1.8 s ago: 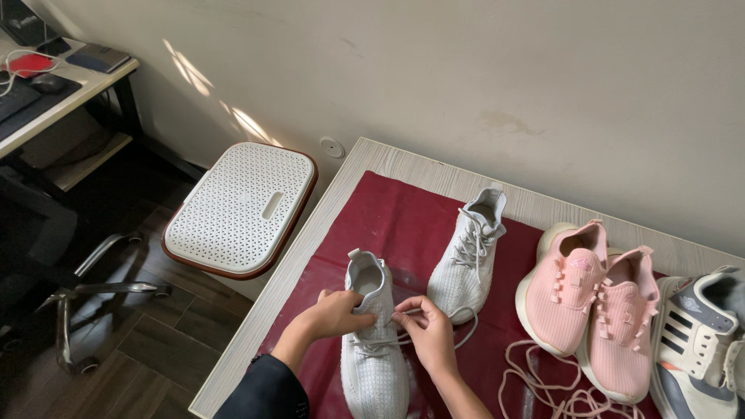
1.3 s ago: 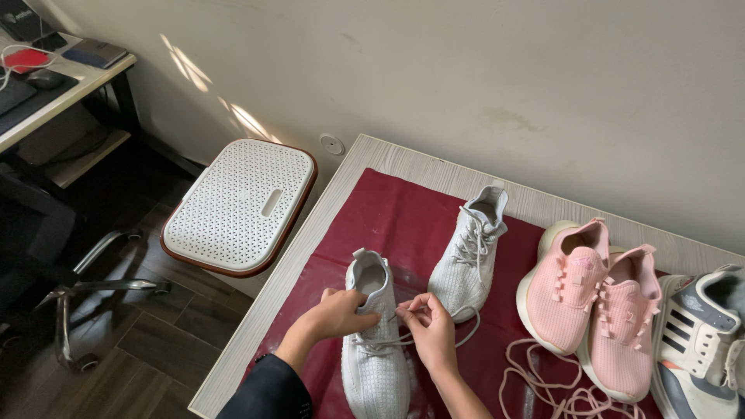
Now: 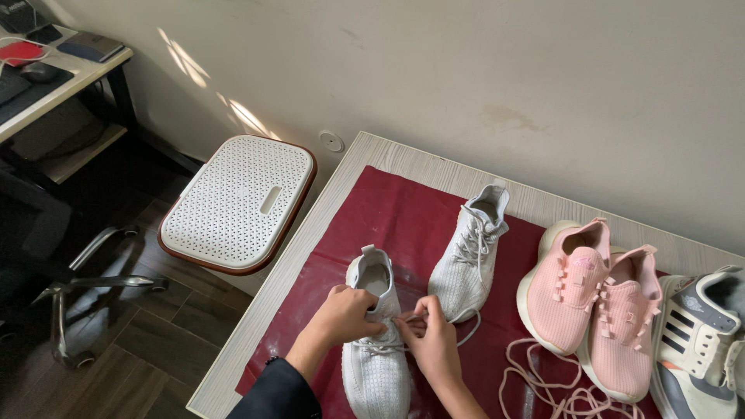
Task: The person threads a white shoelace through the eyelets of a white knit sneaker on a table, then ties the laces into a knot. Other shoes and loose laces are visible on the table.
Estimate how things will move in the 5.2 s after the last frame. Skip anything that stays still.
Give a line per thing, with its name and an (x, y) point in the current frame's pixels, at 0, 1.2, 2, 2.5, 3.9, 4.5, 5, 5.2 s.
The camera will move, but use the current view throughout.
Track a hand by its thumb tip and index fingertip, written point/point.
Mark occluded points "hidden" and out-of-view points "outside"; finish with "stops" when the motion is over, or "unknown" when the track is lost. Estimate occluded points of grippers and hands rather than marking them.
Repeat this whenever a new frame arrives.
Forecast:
white shoelace: (390, 339) (386, 339) (385, 341) (386, 350) (365, 340) (371, 347) (364, 345) (363, 348)
left hand: (381, 331)/(366, 317) (386, 325)/(365, 316) (383, 325)/(382, 296) (382, 339)/(382, 329) (279, 318)/(289, 321) (366, 348)/(347, 326) (340, 320)/(332, 326) (332, 318)/(325, 328)
right hand: (398, 319)/(415, 314) (397, 317)/(411, 313) (397, 323)/(407, 318) (390, 315)/(394, 319) (402, 310)/(410, 315) (389, 319)/(401, 322) stops

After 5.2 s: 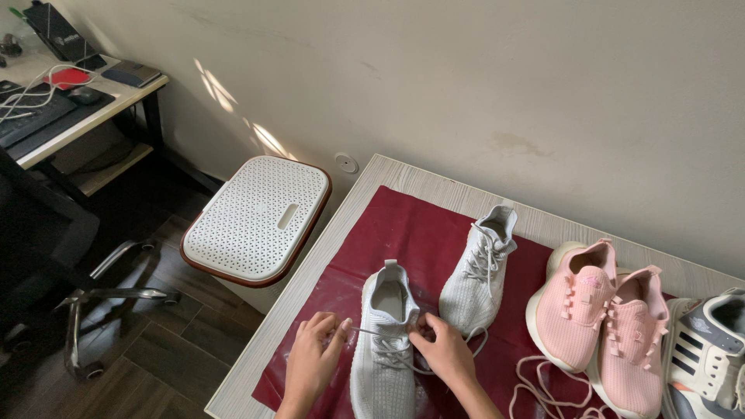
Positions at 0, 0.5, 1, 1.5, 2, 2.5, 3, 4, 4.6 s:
white knit sneaker: (383, 347) (381, 347) (381, 347) (381, 347) (381, 347) (380, 355) (386, 358) (396, 368) (396, 368)
white shoelace: (384, 342) (386, 349) (386, 341) (388, 342) (381, 351) (381, 351) (381, 351) (398, 365) (414, 369)
left hand: (349, 321)/(342, 331) (369, 335)/(362, 329) (358, 329)/(353, 336) (334, 335)/(332, 343) (370, 330)/(381, 288) (380, 327)/(373, 311) (382, 343)/(378, 299) (389, 286)/(379, 283) (389, 361)/(392, 349)
right hand: (409, 331)/(417, 333) (406, 360)/(414, 354) (435, 342)/(440, 339) (446, 343)/(454, 346) (405, 331)/(398, 291) (409, 320)/(401, 318) (412, 331)/(408, 299) (464, 347)/(463, 347) (450, 372)/(454, 354)

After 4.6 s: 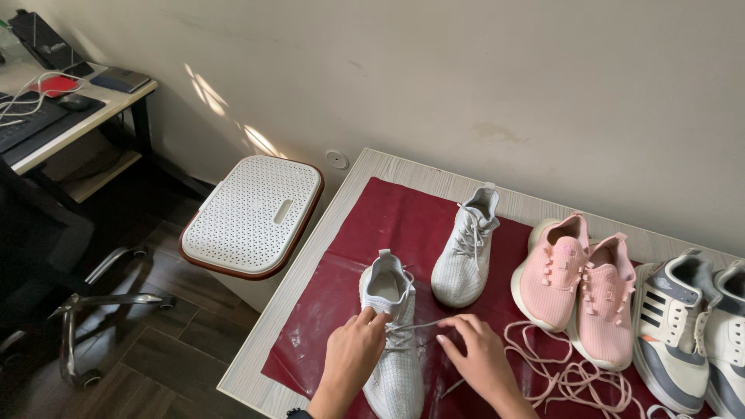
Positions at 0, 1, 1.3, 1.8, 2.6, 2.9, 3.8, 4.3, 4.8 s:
white shoelace: (404, 329) (409, 340) (403, 335) (374, 334) (362, 337) (365, 329) (388, 339) (421, 343) (398, 338)
left hand: (383, 331)/(385, 320) (383, 326)/(378, 312) (384, 332)/(374, 331) (336, 300)/(341, 310) (309, 295)/(331, 289) (305, 309)/(321, 299) (362, 325)/(362, 299) (424, 354)/(419, 345) (386, 318)/(384, 297)
right hand: (440, 340)/(443, 324) (426, 369)/(423, 355) (425, 365)/(421, 353) (393, 383)/(406, 343) (391, 390)/(414, 341) (394, 389)/(415, 340) (434, 309)/(421, 322) (469, 305)/(447, 307) (422, 318)/(410, 312)

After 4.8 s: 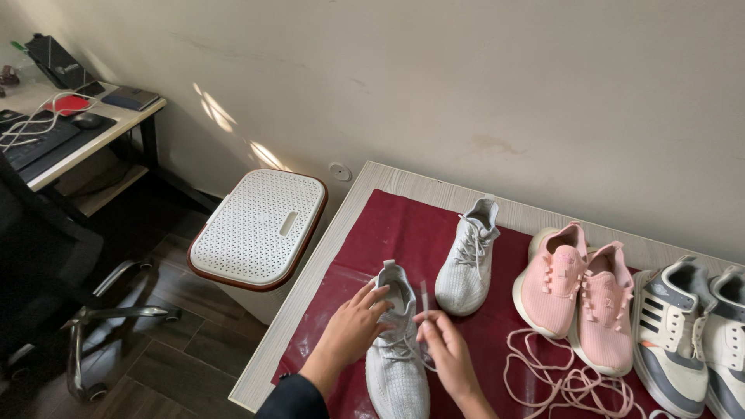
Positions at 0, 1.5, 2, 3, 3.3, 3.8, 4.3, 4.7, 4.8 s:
white knit sneaker: (395, 347) (383, 357) stops
white shoelace: (404, 342) (376, 358) (373, 359) (370, 353) (366, 363) (373, 364) stops
left hand: (391, 325)/(389, 305) (370, 346)/(365, 323) (374, 326)/(369, 314) (330, 325)/(341, 328) (318, 339)/(331, 342) (366, 355)/(371, 353) (380, 330)/(371, 324) stops
right hand: (426, 324)/(414, 319) (389, 347)/(395, 340) (384, 350)/(390, 346) (399, 334)/(398, 326) (396, 352)/(389, 346) (397, 343)/(389, 337) (391, 342)/(392, 330) stops

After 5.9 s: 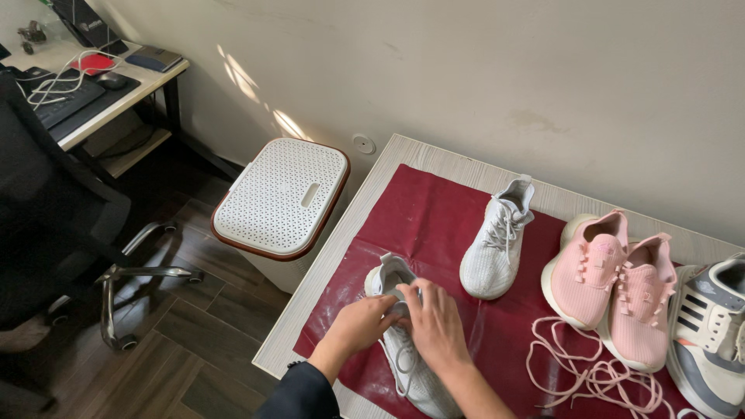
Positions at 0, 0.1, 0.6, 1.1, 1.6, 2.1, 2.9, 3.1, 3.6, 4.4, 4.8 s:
white shoelace: (400, 354) (401, 354) (410, 340) (409, 343) (407, 344) (408, 339) (405, 331) stops
left hand: (398, 318)/(391, 307) (394, 320)/(393, 306) (386, 310)/(387, 299) (391, 307)/(393, 295) (391, 316)/(390, 302) (386, 316)/(391, 308) (388, 314)/(383, 300) (389, 322)/(375, 300) (393, 333)/(387, 320) (391, 328)/(382, 313) (393, 331)/(386, 310)
right hand: (403, 316)/(406, 286) (403, 324)/(403, 300) (407, 321)/(413, 315) (409, 328)/(406, 297) (405, 289)/(412, 305) (404, 309)/(404, 292) (388, 284)/(388, 274) (392, 302)/(391, 295) (399, 290)/(396, 294) (406, 308)/(404, 300) (410, 313)/(404, 307)

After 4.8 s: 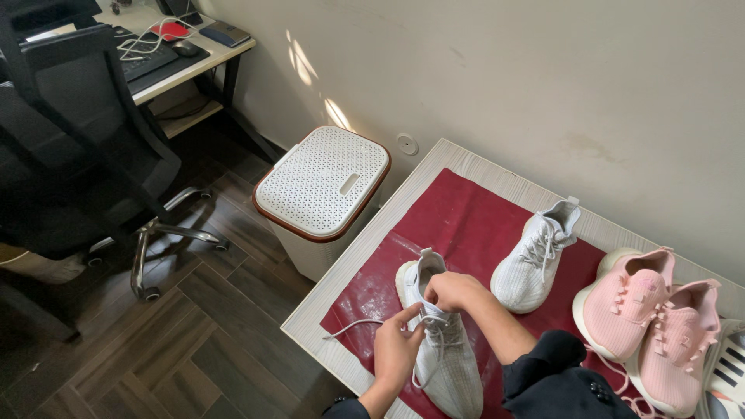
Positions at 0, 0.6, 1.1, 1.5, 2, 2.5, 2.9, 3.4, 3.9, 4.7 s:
white shoelace: (434, 329) (433, 328) (436, 331) (436, 342) (435, 342) (428, 346) (421, 349) (430, 341) (434, 342) (439, 337)
left hand: (423, 326)/(418, 305) (420, 318)/(416, 314) (416, 316)/(411, 316) (441, 340)/(438, 353) (441, 354)/(439, 361) (416, 331)/(421, 332) (411, 327)/(414, 322) (421, 312)/(418, 309) stops
right hand: (437, 314)/(432, 307) (427, 300)/(425, 293) (431, 300)/(435, 291) (452, 329)/(462, 317) (442, 339)/(445, 346) (427, 376)/(430, 372) (423, 323)/(436, 301) (436, 307)/(432, 306) (436, 308)/(433, 307) (441, 313)/(442, 311)

